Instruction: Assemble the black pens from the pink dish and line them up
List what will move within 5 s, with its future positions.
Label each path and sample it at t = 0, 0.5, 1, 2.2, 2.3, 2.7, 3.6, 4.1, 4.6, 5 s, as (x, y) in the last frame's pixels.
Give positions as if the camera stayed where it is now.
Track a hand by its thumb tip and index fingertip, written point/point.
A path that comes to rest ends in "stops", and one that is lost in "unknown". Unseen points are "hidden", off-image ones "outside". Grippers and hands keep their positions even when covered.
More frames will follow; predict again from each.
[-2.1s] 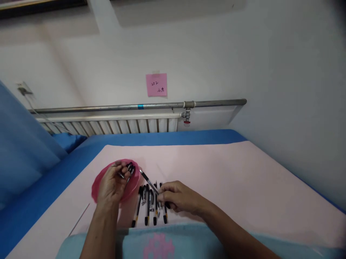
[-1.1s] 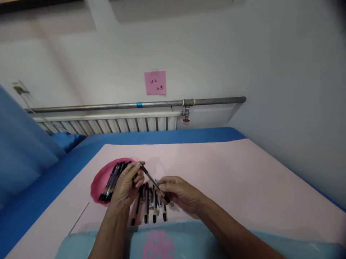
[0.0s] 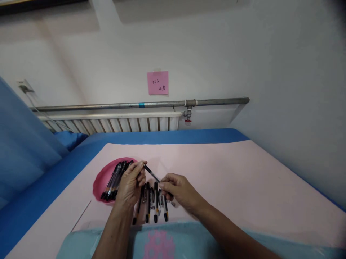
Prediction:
black pen with clear barrel: (159, 181) (160, 178) (162, 182) (169, 199) (174, 202) stops
thin black ink refill: hidden hidden hidden (148, 177) (149, 177) (159, 187) (173, 204) (176, 201) (178, 203) (178, 203)
clear pen cap with black clip: hidden (127, 174) (137, 180) (135, 178) (135, 178) (145, 185) hidden hidden hidden hidden
left hand: (144, 163)/(145, 162) (130, 159)/(129, 163) (143, 164)/(143, 163) (141, 164)/(139, 165) (142, 165)/(140, 165) (155, 170)/(152, 172) (169, 177)/(167, 181) (167, 178)/(167, 179) (175, 189)/(178, 186) (174, 188)/(177, 184)
right hand: (159, 183)/(162, 187) (162, 181)/(164, 183) (163, 183)/(164, 187) (173, 196)/(170, 195) (172, 196)/(170, 196) (173, 199)/(173, 198) (173, 196)/(172, 199) (179, 196)/(175, 191) (181, 189)/(177, 190) (185, 195)/(180, 196)

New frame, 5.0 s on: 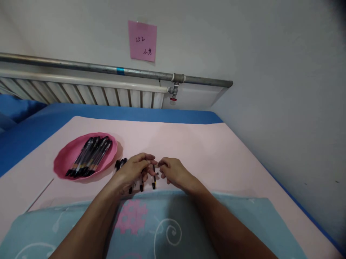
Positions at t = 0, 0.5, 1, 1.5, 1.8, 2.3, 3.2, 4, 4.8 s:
left hand: (152, 162)/(155, 158) (143, 155)/(145, 152) (143, 156)/(144, 152) (143, 154)/(145, 151) (154, 153)/(155, 149) (138, 145)/(139, 144) (131, 143)/(131, 142) (88, 139)/(87, 139) (110, 143)/(108, 147)
right hand: (162, 167)/(157, 168) (162, 172)/(156, 177) (162, 178)/(156, 177) (159, 171)/(156, 173) (150, 167)/(149, 168) (157, 167)/(157, 166) (158, 168)/(156, 170) (159, 167)/(156, 168) (158, 163)/(155, 166)

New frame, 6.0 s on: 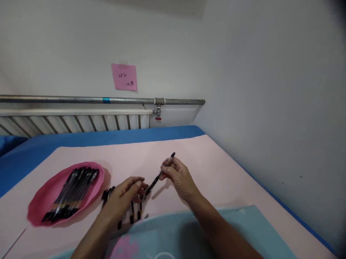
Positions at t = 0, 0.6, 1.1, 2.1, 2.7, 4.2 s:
black pen with clear barrel: (160, 175) (165, 162) (153, 174) (142, 197) (138, 197) (139, 193)
clear pen cap with black clip: (145, 194) (133, 186) hidden hidden hidden (111, 190)
left hand: (142, 182)/(144, 181) (132, 177)/(130, 179) (130, 172)/(134, 170) (127, 174)/(131, 174) (123, 172)/(128, 171) (117, 171)/(118, 169)
right hand: (164, 166)/(165, 164) (169, 160)/(172, 159) (153, 176)/(153, 173) (138, 200)/(143, 199) (140, 190)/(135, 203) (141, 196)/(143, 201)

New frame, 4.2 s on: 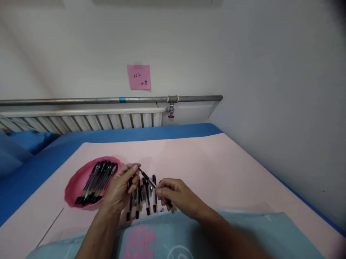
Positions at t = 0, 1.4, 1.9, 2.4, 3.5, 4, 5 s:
black pen with clear barrel: (156, 188) (162, 193) stops
thin black ink refill: (141, 170) (155, 186) (168, 187) (164, 194) stops
clear pen cap with black clip: (130, 183) hidden hidden (146, 191) (141, 189) (165, 182) (166, 187)
left hand: (135, 165)/(136, 164) (147, 170)/(145, 173) (150, 172)/(150, 171) (153, 177)/(157, 174) (148, 172)/(150, 170) (152, 170)/(153, 165) (111, 177)/(107, 176)
right hand: (158, 191)/(159, 196) (159, 184)/(159, 192) (169, 188)/(165, 184) (164, 181)/(159, 181) (171, 192)/(168, 196) (164, 188)/(162, 183) (170, 183)/(167, 184)

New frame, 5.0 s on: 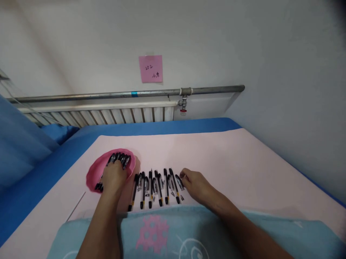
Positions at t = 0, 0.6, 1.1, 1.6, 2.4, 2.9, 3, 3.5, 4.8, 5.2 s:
black pen with clear barrel: hidden hidden (167, 170) (165, 185) (166, 183) (168, 180) (166, 181) (168, 181) (182, 164) (186, 180)
thin black ink refill: hidden hidden hidden hidden hidden hidden hidden hidden (129, 162) (145, 171)
clear pen cap with black clip: hidden hidden (161, 154) (137, 157) (141, 165) (139, 163) (139, 164) (139, 164) (117, 164) (131, 167)
left hand: (126, 168)/(122, 167) (125, 165)/(122, 166) (167, 167)/(165, 165) (136, 154)/(137, 152) (153, 160)/(155, 159) (151, 158)/(153, 158) (151, 158)/(153, 158) (151, 158)/(153, 157) (122, 154)/(121, 155) (137, 155)/(136, 157)
right hand: (184, 177)/(180, 179) (184, 172)/(181, 174) (172, 181)/(168, 182) (172, 194)/(172, 193) (171, 193)/(173, 192) (171, 188)/(171, 188) (171, 183)/(168, 189) (171, 184)/(171, 187) (188, 167)/(189, 174) (193, 184)/(192, 188)

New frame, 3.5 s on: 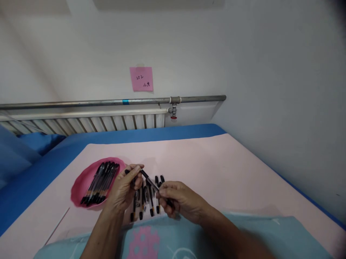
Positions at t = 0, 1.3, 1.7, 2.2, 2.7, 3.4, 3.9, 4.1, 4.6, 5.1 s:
black pen with clear barrel: (157, 189) (171, 171) (176, 186) (173, 194) stops
thin black ink refill: hidden (118, 172) (133, 181) (138, 184) (156, 192) (177, 192) (176, 193) stops
clear pen cap with black clip: (128, 173) (106, 174) (120, 176) (124, 175) (139, 176) (141, 177) hidden hidden hidden (163, 191)
left hand: (140, 166)/(143, 165) (110, 164)/(109, 164) (126, 164)/(125, 166) (132, 165)/(130, 167) (150, 171)/(148, 175) (153, 172)/(150, 174) (165, 179)/(161, 181) (168, 181)/(165, 184) (164, 179)/(163, 180) (164, 177)/(166, 178)
right hand: (160, 191)/(160, 194) (177, 173)/(177, 181) (182, 190)/(182, 194) (176, 194)/(175, 196) (169, 191)/(171, 198) (179, 193)/(177, 190) (165, 188)/(165, 187) (170, 187)/(168, 186) (184, 203)/(181, 204) (172, 188)/(169, 190)

